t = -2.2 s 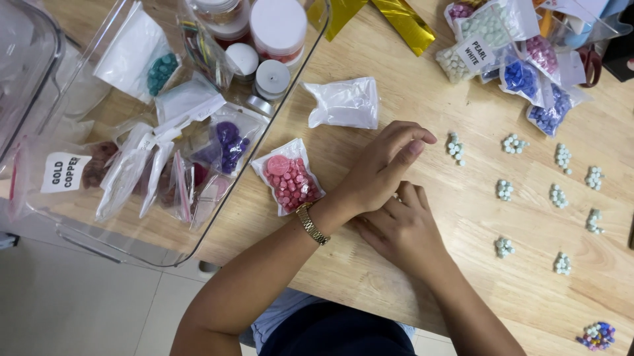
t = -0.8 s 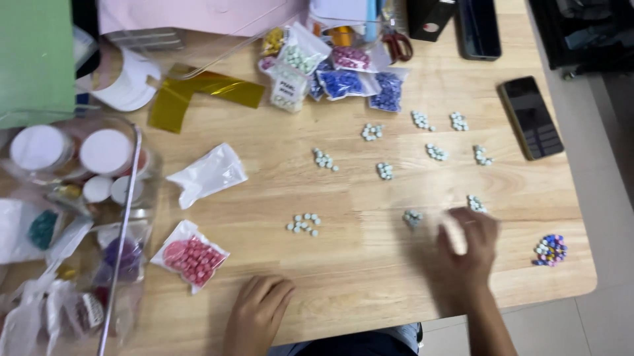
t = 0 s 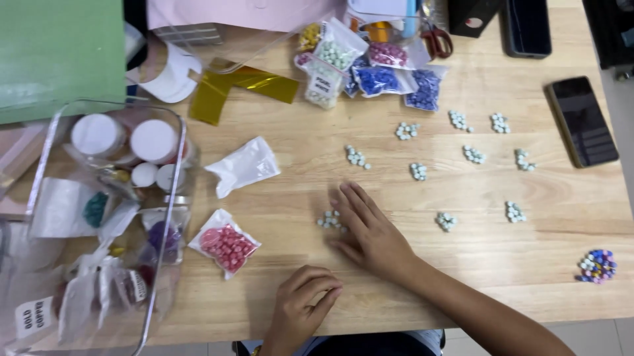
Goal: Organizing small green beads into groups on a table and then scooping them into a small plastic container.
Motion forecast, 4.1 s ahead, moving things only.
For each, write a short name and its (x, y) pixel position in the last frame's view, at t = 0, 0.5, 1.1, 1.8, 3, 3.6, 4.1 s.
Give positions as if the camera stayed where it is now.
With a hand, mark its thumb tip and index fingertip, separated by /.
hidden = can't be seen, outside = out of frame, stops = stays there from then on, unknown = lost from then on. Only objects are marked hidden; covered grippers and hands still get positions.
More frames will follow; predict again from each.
left hand: (340, 286)/(340, 284) (336, 296)/(334, 294) (336, 291)/(335, 288) (336, 288)/(335, 285) (336, 282)/(336, 281) (336, 275)/(337, 276) (335, 271)/(336, 272)
right hand: (331, 240)/(333, 198) (336, 157)/(333, 143) (430, 144)/(411, 142) (442, 121)/(425, 121) (539, 200)/(524, 186) (539, 170)/(515, 154) (525, 154)/(490, 137)

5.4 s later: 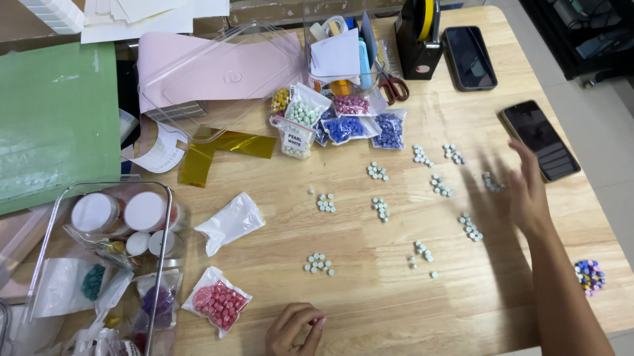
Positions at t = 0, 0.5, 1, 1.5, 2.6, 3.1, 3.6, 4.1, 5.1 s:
small clear plastic bag: (231, 222) (231, 222) (231, 222) (231, 222) (231, 222) (231, 222) (231, 222) (231, 222) (271, 258)
pale green beads: (421, 201) (420, 188) (397, 196) (362, 208) (411, 208) (353, 194) (326, 220) (325, 228) (325, 228)
bag of slate blue beads: (388, 131) (388, 131) (388, 138) (379, 151) stops
left hand: (323, 315)/(325, 315) (318, 321)/(317, 319) (320, 324)/(316, 321) (447, 349)/(440, 342) (423, 265)/(416, 241) (360, 230)/(323, 182) (331, 234)/(299, 197) (247, 228)/(242, 202) (281, 269)/(286, 241)
right hand: (509, 167)/(506, 143) (430, 195)/(467, 140) (392, 208)/(384, 164) (354, 228)/(346, 184) (418, 317)/(430, 240) (346, 254)/(343, 186) (330, 244)/(311, 201) (334, 302)/(333, 228) (298, 255)/(292, 250)

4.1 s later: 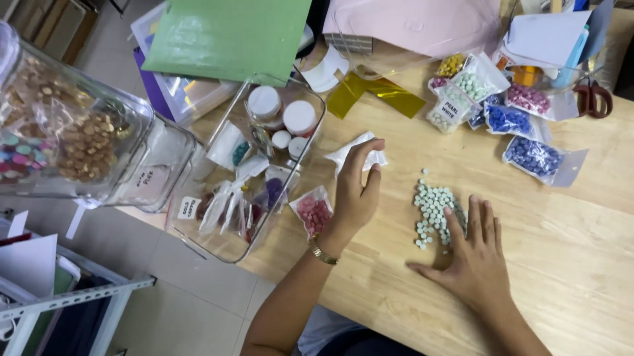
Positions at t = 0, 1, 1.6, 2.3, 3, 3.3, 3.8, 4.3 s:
small clear plastic bag: (359, 154) (390, 199) (386, 240) (393, 250) (364, 233) (372, 237) (386, 220) (425, 192)
pale green beads: (436, 210) (436, 210) (436, 210) (436, 210) (421, 199) (425, 196) (437, 194) (471, 179)
left hand: (378, 165)/(386, 141) (403, 210)/(411, 192) (399, 249)/(392, 247) (409, 257)/(408, 258) (381, 247)/(364, 245) (385, 251)/(372, 247) (404, 235)/(397, 216) (443, 208)/(433, 171)
right hand: (413, 268)/(449, 205) (411, 209)/(409, 202) (427, 238)/(410, 231) (429, 264)/(414, 248) (396, 237)/(405, 171) (399, 205)/(400, 192) (415, 186)/(421, 196) (493, 128)/(478, 163)

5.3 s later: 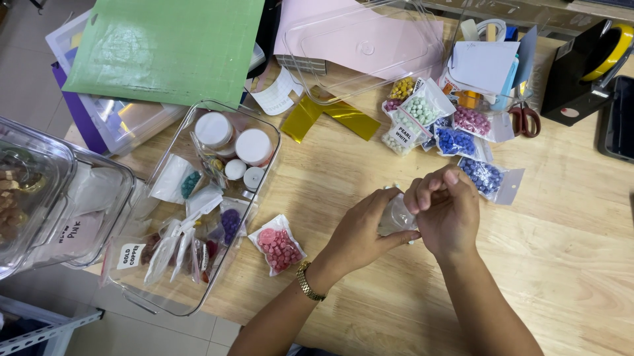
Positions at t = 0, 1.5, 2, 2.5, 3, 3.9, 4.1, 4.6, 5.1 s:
small clear plastic bag: (398, 217) (359, 200) (383, 205) (384, 206) (383, 207) (344, 193) (336, 190) (344, 189) (367, 203)
pale green beads: hidden (412, 196) (422, 184) (422, 193) (411, 201) (394, 213) (335, 193) (342, 192) (405, 196)
left hand: (415, 236)/(402, 194) (380, 217)/(362, 177) (402, 224)/(386, 181) (403, 225)/(387, 181) (402, 226)/(384, 183) (365, 208)/(345, 169) (358, 204)/(339, 164) (365, 201)/(346, 165) (387, 217)/(369, 179)
right hand: (451, 175)/(435, 192) (390, 194)/(397, 208) (437, 141)/(431, 170) (444, 152)/(430, 178) (441, 171)/(408, 168) (377, 222)/(396, 172) (350, 215)/(357, 186) (375, 196)/(381, 205) (436, 133)/(428, 172)

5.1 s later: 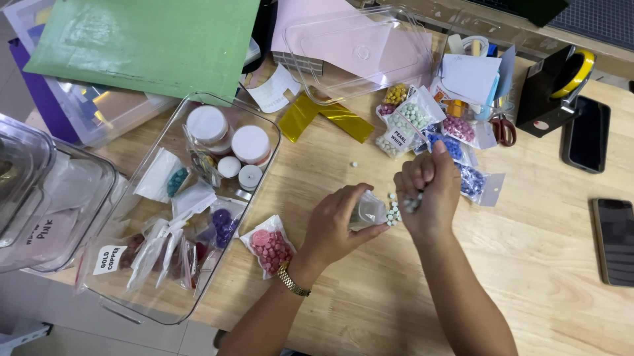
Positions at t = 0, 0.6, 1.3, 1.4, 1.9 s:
small clear plastic bag: (369, 212) (365, 212) (345, 198) (347, 199) (351, 199)
pale green beads: (404, 205) (377, 203) (343, 201) stops
left hand: (388, 225)/(371, 187) (387, 229)/(370, 189) (368, 211)/(345, 171) (370, 212)/(347, 172) (372, 211)/(353, 177)
right hand: (438, 144)/(429, 182) (422, 166)/(393, 195) (357, 232)/(374, 177) (349, 209)/(352, 166) (374, 211)/(371, 199)

